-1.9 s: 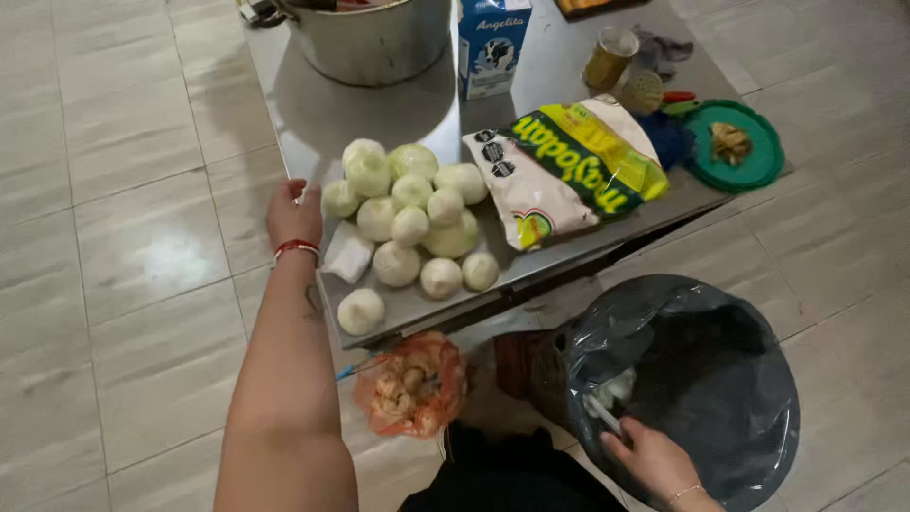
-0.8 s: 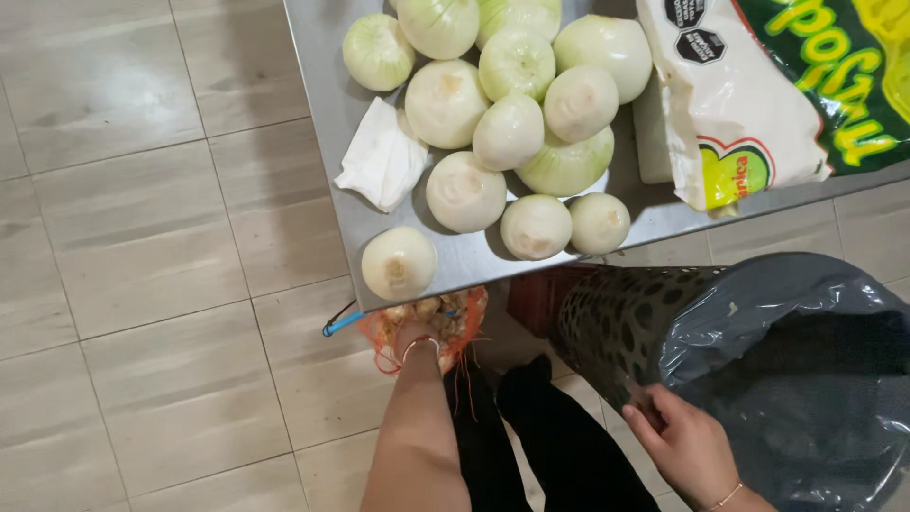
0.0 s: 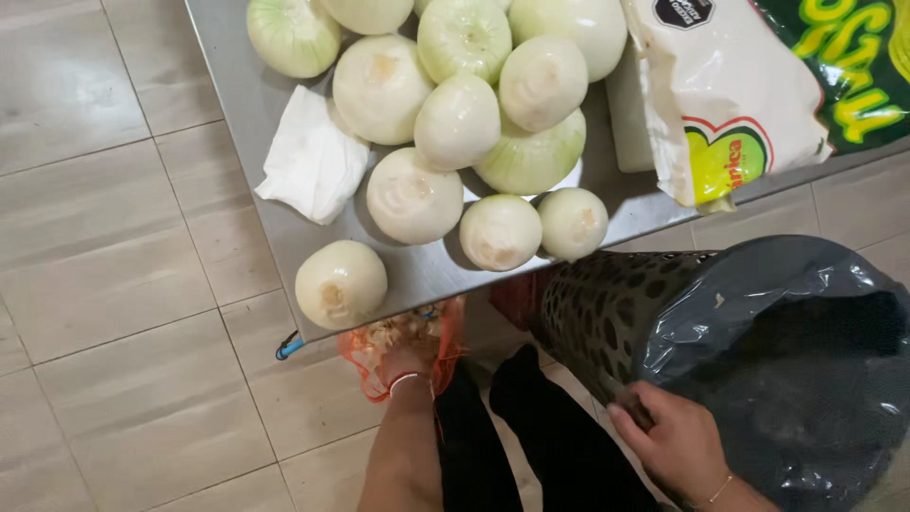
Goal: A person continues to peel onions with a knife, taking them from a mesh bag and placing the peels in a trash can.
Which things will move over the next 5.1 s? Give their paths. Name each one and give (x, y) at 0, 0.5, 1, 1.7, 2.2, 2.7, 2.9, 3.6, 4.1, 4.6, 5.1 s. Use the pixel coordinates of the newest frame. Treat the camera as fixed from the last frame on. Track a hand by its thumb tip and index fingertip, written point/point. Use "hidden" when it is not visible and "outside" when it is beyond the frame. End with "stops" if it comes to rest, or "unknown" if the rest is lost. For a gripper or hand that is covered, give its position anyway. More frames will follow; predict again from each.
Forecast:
small kitchen knife: (626, 398) (623, 398) (737, 432) hidden hidden hidden hidden outside outside outside outside
yellow onion: hidden (411, 327) (669, 414) (877, 448) (833, 426) (784, 450) (810, 449) (837, 474) outside (834, 500) outside
left hand: (431, 357)/(413, 357) (426, 335)/(408, 332) (670, 448)/(653, 389) (778, 416)/(777, 405) (837, 391)/(794, 405) outside/(820, 416) outside/(840, 443) (855, 496)/(819, 451) (897, 499)/outside (864, 480)/(849, 479) outside
right hand: (618, 419)/(632, 421) (611, 414)/(645, 429) (714, 436)/(684, 425) (889, 478)/(865, 458) (844, 456)/(825, 426) (787, 479)/(790, 433) (806, 484)/(811, 446) outside outside outside outside

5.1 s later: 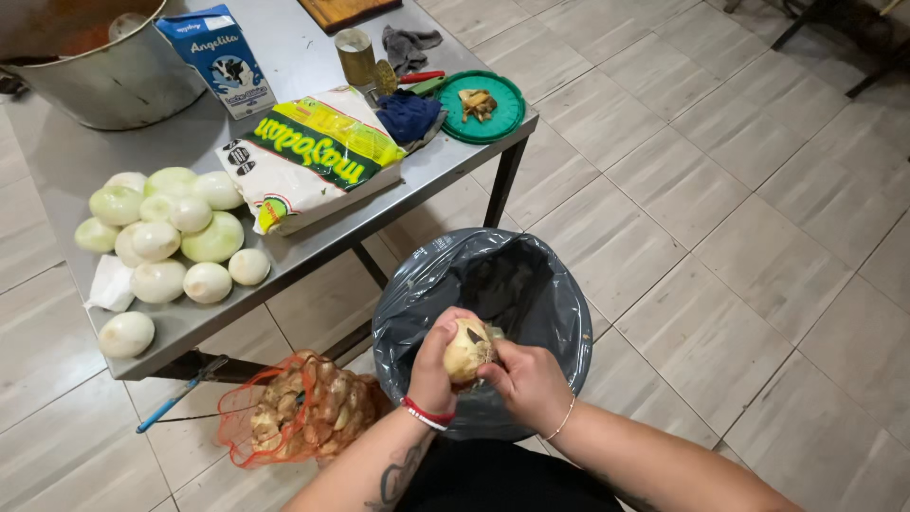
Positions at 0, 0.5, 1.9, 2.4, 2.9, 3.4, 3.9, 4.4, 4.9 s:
small kitchen knife: (483, 346) (474, 375) (462, 362) (497, 344) (482, 373) (480, 391) (505, 349) (483, 346) (494, 337)
yellow onion: (466, 350) (468, 322) (462, 310) (469, 349) (457, 328) (446, 320) (450, 333) (469, 341) (470, 344)
left hand: (455, 333)/(476, 338) (454, 300)/(466, 319) (480, 320)/(456, 316) (478, 319)/(483, 355) (453, 307)/(463, 327) (432, 304)/(433, 315) (438, 316)/(447, 313) (455, 323)/(462, 321) (458, 323)/(467, 322)
right hand: (484, 379)/(491, 372) (470, 396)/(508, 407) (457, 385)/(462, 368) (483, 370)/(510, 368) (481, 387)/(511, 395) (481, 408)/(518, 414) (492, 371)/(506, 368) (479, 360)/(507, 376) (480, 359)/(510, 366)

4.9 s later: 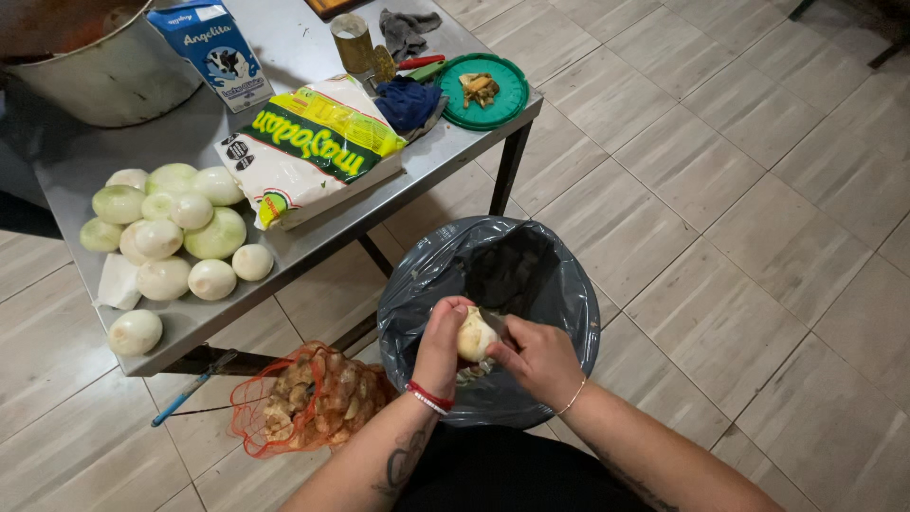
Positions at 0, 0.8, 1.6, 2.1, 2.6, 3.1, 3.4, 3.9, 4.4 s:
small kitchen knife: (499, 329) (500, 364) (488, 343) (492, 376) (518, 320) (502, 321) (501, 321) (500, 322) (493, 363)
yellow onion: (475, 336) (445, 312) (469, 345) (456, 315) (467, 315) (478, 323) (481, 322) (481, 324) (449, 300)
left hand: (463, 315)/(472, 313) (422, 300)/(435, 294) (468, 324)/(477, 323) (441, 300)/(451, 309) (461, 326)/(456, 291) (482, 340)/(471, 299) (486, 337)/(474, 299) (492, 341)/(473, 305) (439, 302)/(437, 293)
right hand: (485, 351)/(516, 358) (496, 386)/(512, 385) (482, 367)/(523, 368) (481, 397)/(522, 397) (509, 342)/(521, 345) (496, 339)/(525, 353) (498, 336)/(525, 355) (502, 333)/(523, 357) (486, 382)/(524, 390)

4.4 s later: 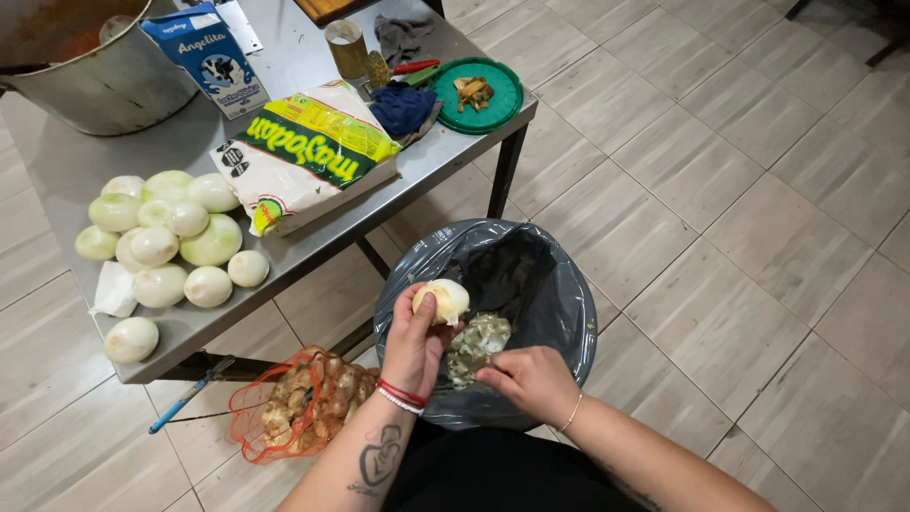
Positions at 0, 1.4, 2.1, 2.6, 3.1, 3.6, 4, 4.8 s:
small kitchen knife: (486, 364) (485, 357) (490, 368) (504, 352) (512, 342) (506, 331) (491, 316) (475, 321)
yellow onion: (441, 302) (449, 314) (432, 299) (411, 315) (423, 320) (435, 338) (441, 343) (460, 349)
left hand: (430, 304)/(429, 295) (461, 334)/(446, 294) (402, 301)/(431, 303) (380, 298)/(422, 310) (399, 306)/(433, 313) (417, 323)/(446, 320) (420, 321)/(456, 323) (444, 322)/(454, 328)
right hand: (479, 383)/(518, 390) (484, 372)/(520, 381) (494, 384)/(528, 393) (505, 364)/(534, 382) (514, 368)/(527, 365) (503, 368)/(514, 353) (476, 355)/(503, 347) (456, 401)/(499, 344)

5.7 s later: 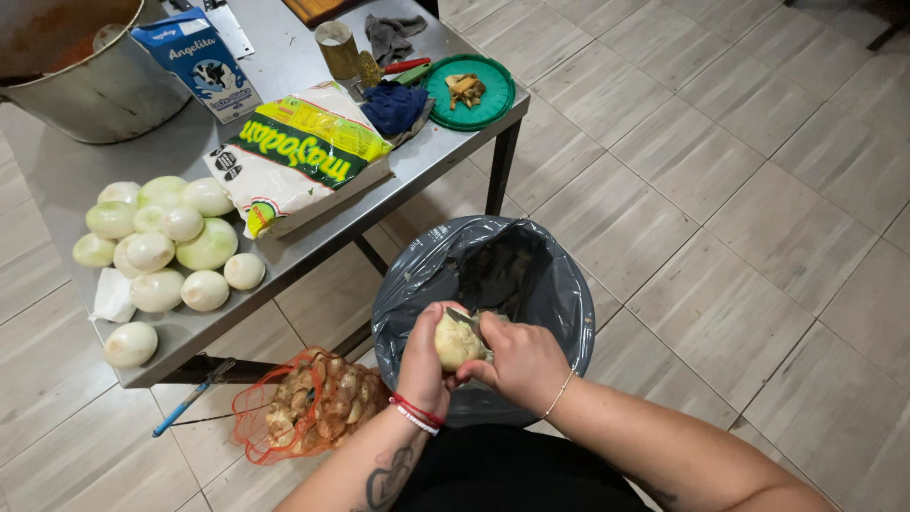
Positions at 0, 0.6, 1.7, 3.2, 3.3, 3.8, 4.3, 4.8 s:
small kitchen knife: (468, 323) (467, 326) (462, 318) (497, 334) (506, 336) (504, 321) (466, 351) (471, 360)
yellow onion: (456, 341) (446, 324) (442, 312) (424, 309) (426, 313) (430, 324) (447, 343) (451, 342)
left hand: (437, 314)/(460, 321) (424, 304)/(447, 302) (435, 313)/(437, 292) (404, 297)/(426, 285) (403, 300)/(426, 288) (411, 311)/(432, 301) (430, 318)/(459, 326) (431, 321)/(456, 323)
right hand: (458, 383)/(492, 347) (452, 356)/(483, 356) (448, 317)/(461, 364) (486, 344)/(509, 362) (487, 362)/(510, 361) (490, 352)/(520, 353) (451, 378)/(494, 373) (463, 374)/(498, 392)

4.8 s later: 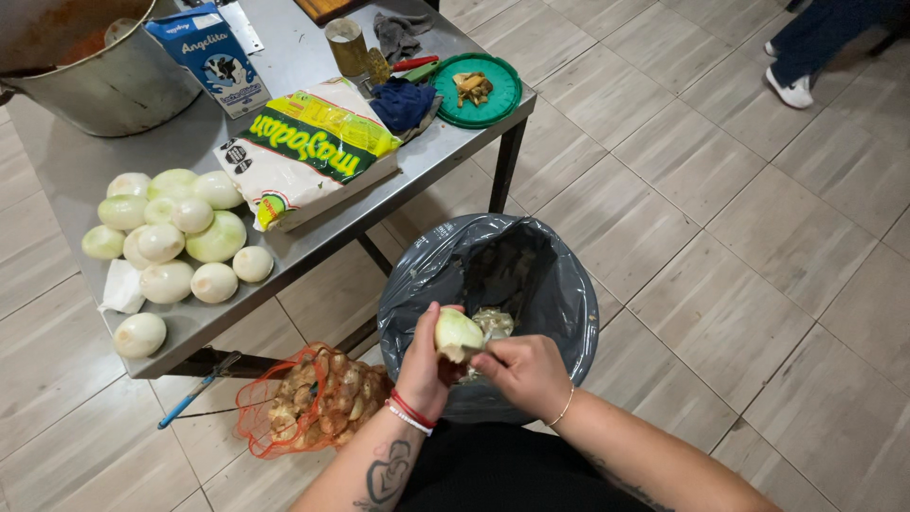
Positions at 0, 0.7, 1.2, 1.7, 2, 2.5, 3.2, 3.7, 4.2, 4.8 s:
small kitchen knife: (479, 351) (514, 340) (510, 337) (481, 331) (469, 342) (459, 383) (473, 322) (464, 332) (468, 358) (488, 323)
yellow onion: (458, 334) (447, 320) (423, 324) (444, 342) (450, 344) (432, 326) (441, 333) (449, 339) (448, 332) (433, 329)
left hand: (439, 313)/(463, 316) (452, 333)/(438, 307) (420, 318)/(423, 317) (442, 335)/(444, 325) (450, 335)/(450, 328) (419, 318)/(420, 311) (433, 320)/(437, 321) (446, 328)/(432, 325) (436, 321)/(432, 328) (421, 322)/(438, 318)
right hand: (472, 364)/(505, 383) (516, 350)/(524, 383) (495, 358)/(514, 366) (466, 368)/(490, 351) (465, 369)/(500, 362) (452, 415)/(492, 404) (459, 357)/(487, 343) (462, 350)/(498, 354) (465, 378)/(505, 376) (479, 354)/(500, 345)

